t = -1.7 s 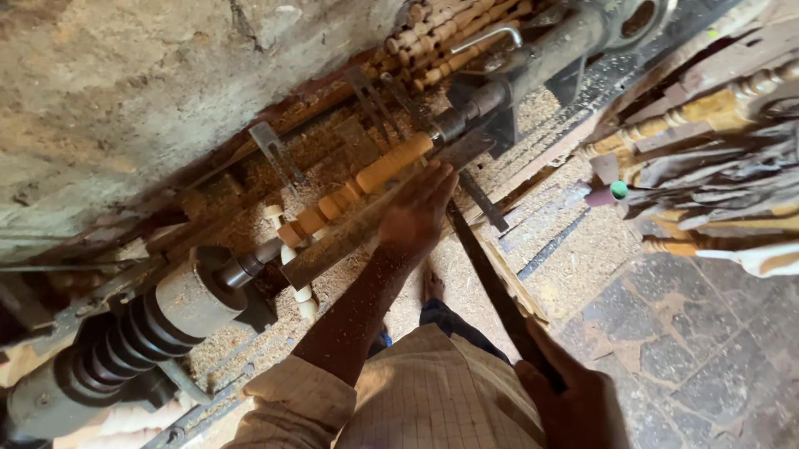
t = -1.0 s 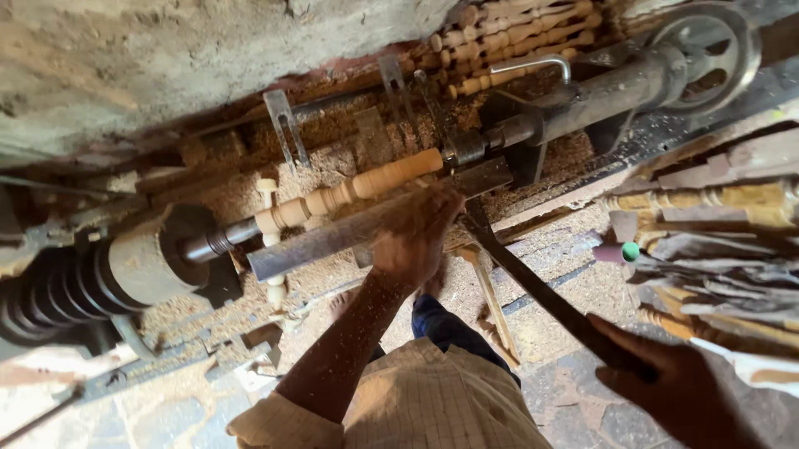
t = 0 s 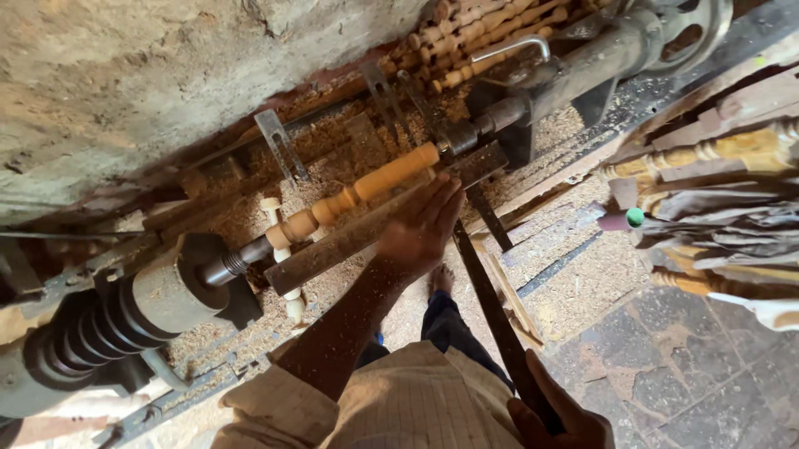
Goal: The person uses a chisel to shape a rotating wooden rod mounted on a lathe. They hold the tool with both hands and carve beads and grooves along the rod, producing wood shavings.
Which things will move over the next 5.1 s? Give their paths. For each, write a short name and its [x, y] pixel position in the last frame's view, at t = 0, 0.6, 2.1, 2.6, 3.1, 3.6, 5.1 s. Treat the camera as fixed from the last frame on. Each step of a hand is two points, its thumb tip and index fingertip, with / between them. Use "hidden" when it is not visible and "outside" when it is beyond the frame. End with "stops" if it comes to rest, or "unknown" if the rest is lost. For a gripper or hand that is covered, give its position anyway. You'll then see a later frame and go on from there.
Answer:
long dark metal chisel: [491, 303] [538, 273] [487, 310] [513, 273] [463, 313] [468, 315] [470, 313]
left hand: [453, 209]/[460, 192] [468, 194]/[471, 185] [418, 222]/[428, 220] [425, 209]/[433, 199] [413, 220]/[424, 212] [427, 223]/[433, 209] [438, 212]/[448, 203]
right hand: [519, 405]/[537, 358] [598, 365]/[603, 318] [534, 403]/[543, 345] [582, 348]/[578, 300] [504, 416]/[524, 371] [496, 416]/[514, 357] [489, 419]/[513, 362]

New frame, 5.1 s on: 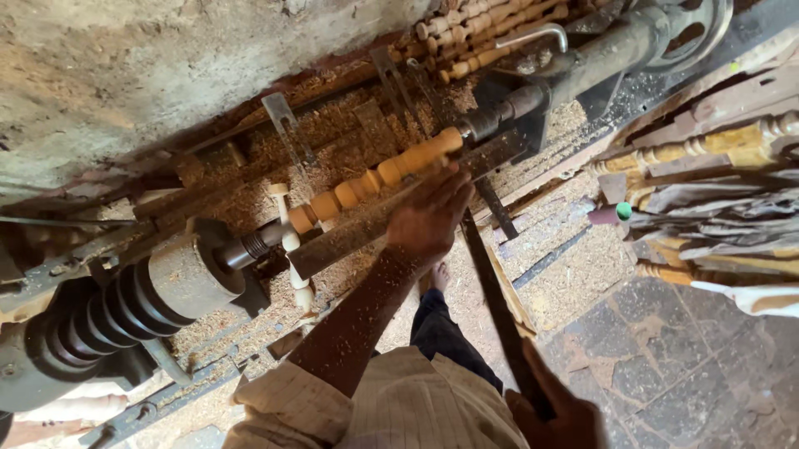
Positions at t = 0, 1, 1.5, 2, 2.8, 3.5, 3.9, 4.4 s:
long dark metal chisel: [493, 293] [576, 188] [539, 264] [485, 292] [550, 252] [558, 251] [483, 264] [498, 285]
left hand: [462, 193]/[472, 184] [476, 166]/[477, 160] [475, 185]/[481, 177] [464, 194]/[473, 177] [478, 187]/[494, 173] [482, 175]/[480, 160] [475, 175]/[481, 158] [474, 190]/[490, 174]
right hand: [512, 396]/[532, 342] [651, 223]/[620, 193] [587, 347]/[584, 301] [492, 382]/[517, 340] [602, 338]/[602, 286] [620, 322]/[595, 287] [501, 328]/[515, 297] [510, 372]/[526, 328]

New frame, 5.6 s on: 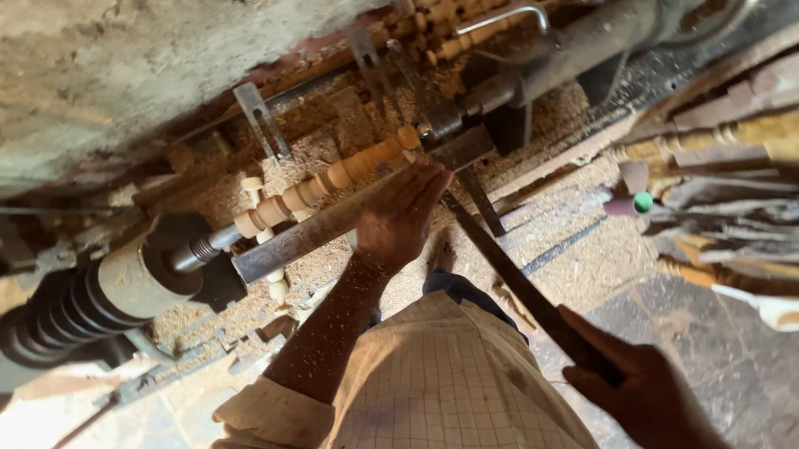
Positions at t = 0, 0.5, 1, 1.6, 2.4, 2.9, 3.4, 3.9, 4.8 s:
long dark metal chisel: [509, 272] [546, 205] [476, 291] [500, 275] [480, 295] [532, 244] [510, 268] [470, 301] [521, 264]
left hand: [442, 185]/[447, 175] [446, 178]/[439, 165] [427, 196]/[432, 183] [437, 186]/[443, 177] [445, 201]/[450, 184] [432, 188]/[439, 178] [421, 203]/[428, 185] [425, 206]/[430, 196] [414, 201]/[424, 184]
right hand: [560, 373]/[567, 312] [644, 260]/[610, 217] [523, 399]/[535, 346] [557, 374]/[560, 317] [511, 404]/[529, 343] [635, 327]/[620, 274] [600, 351]/[591, 297] [511, 414]/[531, 356] [616, 351]/[608, 299]

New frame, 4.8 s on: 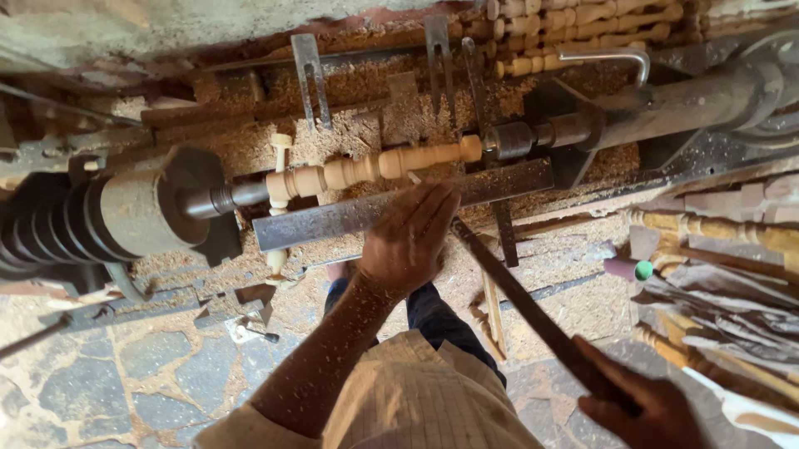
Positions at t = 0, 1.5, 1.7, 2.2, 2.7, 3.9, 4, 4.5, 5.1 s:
long dark metal chisel: [522, 299] [550, 262] [552, 275] [487, 327] [515, 316] [482, 326] [480, 323] [481, 325] [532, 284]
left hand: [441, 208]/[457, 195] [450, 196]/[455, 188] [464, 196]/[471, 185] [468, 212]/[480, 198] [477, 212]/[486, 197] [473, 215]/[489, 197] [474, 213]/[491, 197] [473, 215]/[494, 200] [456, 203]/[465, 184]
right hand: [582, 406]/[587, 353] [623, 343]/[601, 285] [617, 364]/[604, 306] [490, 440]/[523, 392] [538, 440]/[563, 378] [469, 435]/[509, 386] [468, 429]/[508, 383] [465, 432]/[510, 380] [584, 383]/[584, 311]

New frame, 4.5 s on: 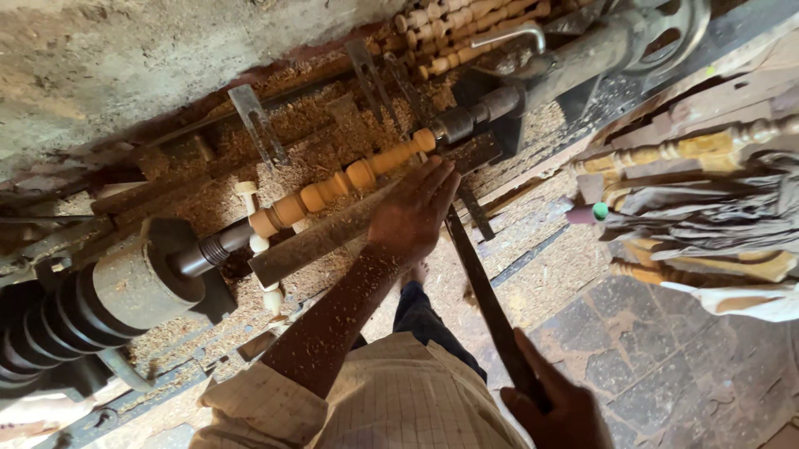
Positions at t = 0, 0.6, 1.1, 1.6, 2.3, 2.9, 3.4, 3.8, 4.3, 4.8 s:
long dark metal chisel: [483, 289] [514, 239] [519, 198] [518, 235] [459, 301] [527, 219] [511, 214] [514, 227] [504, 261] [473, 294]
left hand: [444, 197]/[458, 178] [427, 189]/[430, 171] [435, 184]/[420, 161] [421, 178]/[429, 165] [417, 212]/[422, 204] [422, 193]/[419, 177] [407, 196]/[402, 179] [411, 197]/[413, 181] [410, 209]/[418, 190] [402, 213]/[414, 194]
right hand: [501, 390]/[523, 332] [584, 309]/[563, 250] [599, 241]/[566, 197] [593, 294]/[581, 250] [494, 410]/[512, 355] [609, 263]/[580, 222] [586, 241]/[557, 213] [594, 267]/[578, 237] [579, 329]/[566, 281] [522, 384]/[528, 327]

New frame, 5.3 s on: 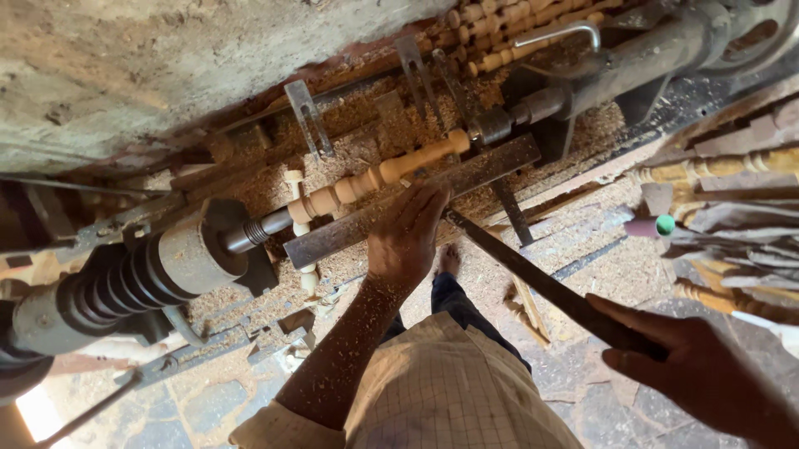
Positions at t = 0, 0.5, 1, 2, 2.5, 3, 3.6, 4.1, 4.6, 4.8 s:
long dark metal chisel: [531, 274] [567, 245] [514, 297] [559, 255] [504, 297] [534, 276] [553, 223] [585, 217] [595, 235] [596, 281]
left hand: [438, 207]/[445, 189] [464, 181]/[468, 173] [469, 197]/[477, 184] [468, 186]/[471, 176] [477, 194]/[481, 185] [470, 192]/[474, 184] [452, 202]/[446, 183] [413, 321]/[392, 302] [440, 269]/[421, 252] [454, 248]/[439, 233]
right hand: [603, 360]/[599, 308] [640, 319]/[629, 269] [531, 395]/[556, 337] [643, 343]/[635, 292] [527, 405]/[552, 353] [594, 379]/[602, 330] [637, 270]/[602, 226] [631, 272]/[621, 240] [646, 280]/[637, 249] [687, 337]/[670, 299]

